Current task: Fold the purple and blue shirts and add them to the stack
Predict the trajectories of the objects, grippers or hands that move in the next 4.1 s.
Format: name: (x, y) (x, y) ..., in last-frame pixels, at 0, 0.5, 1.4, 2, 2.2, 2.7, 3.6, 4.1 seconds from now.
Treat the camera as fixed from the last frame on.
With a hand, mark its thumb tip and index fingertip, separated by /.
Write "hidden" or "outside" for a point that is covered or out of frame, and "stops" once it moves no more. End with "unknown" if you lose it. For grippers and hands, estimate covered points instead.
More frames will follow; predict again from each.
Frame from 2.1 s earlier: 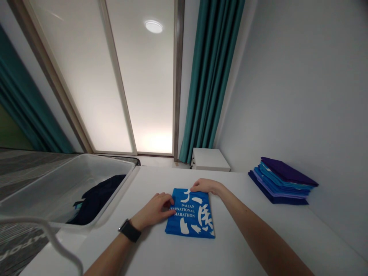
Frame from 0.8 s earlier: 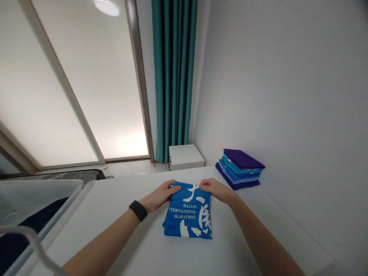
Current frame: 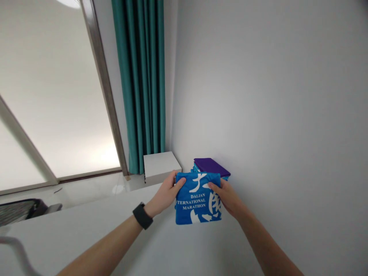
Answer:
blue marathon shirt with white print: (198, 199) (207, 164) (206, 166) (207, 165) stops
left hand: (187, 178)/(183, 182) (196, 152)/(195, 157) (202, 161)/(198, 162) (202, 161)/(198, 163) (204, 159)/(199, 161) (205, 159)/(202, 160) (199, 158)/(196, 158) (203, 161)/(203, 154)
right hand: (207, 184)/(206, 181) (206, 155)/(208, 158) (216, 161)/(216, 165) (223, 164)/(218, 165) (225, 164)/(221, 165) (228, 168)/(222, 168) (229, 170)/(225, 168) (225, 169)/(218, 165)

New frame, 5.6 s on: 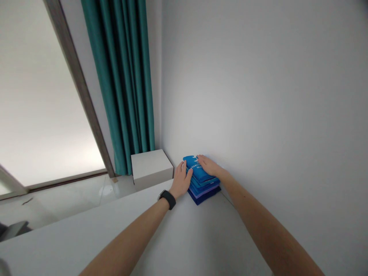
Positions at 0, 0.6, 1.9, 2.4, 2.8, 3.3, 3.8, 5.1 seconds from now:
blue marathon shirt with white print: (199, 169) (207, 165) (206, 168) stops
left hand: (191, 168)/(186, 161) (187, 183)/(188, 176) (143, 221)/(146, 226) (86, 257)/(93, 253) outside unknown
right hand: (197, 159)/(195, 156) (196, 171)/(192, 163) (161, 228)/(164, 209) (124, 246)/(129, 221) (83, 275)/(88, 248) outside unknown

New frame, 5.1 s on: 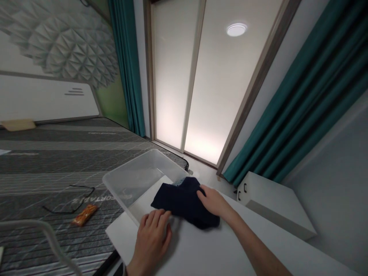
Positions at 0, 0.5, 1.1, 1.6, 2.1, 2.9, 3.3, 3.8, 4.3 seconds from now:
navy shirt with patterned panels: (186, 202) (193, 204) (229, 245) (256, 265) (262, 266) (252, 254) (260, 253) stops
left hand: (166, 224)/(171, 214) (181, 221)/(192, 206) (235, 270)/(251, 248) (236, 230)/(234, 226) (223, 227)/(223, 208) (219, 234)/(227, 235) (234, 265)/(244, 254) (226, 234)/(230, 234) (233, 233)/(238, 228)
right hand: (199, 190)/(197, 190) (199, 225)/(192, 215) (265, 262)/(252, 252) outside/(286, 253) outside/(326, 272) outside outside/(292, 258) outside/(294, 275) outside

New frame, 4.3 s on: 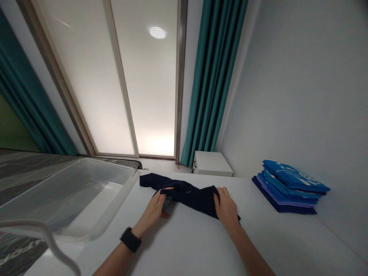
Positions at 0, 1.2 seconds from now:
navy shirt with patterned panels: (187, 195) (182, 184)
left hand: (165, 193)/(172, 190) (172, 197)/(178, 186)
right hand: (217, 194)/(214, 193) (201, 208)/(190, 198)

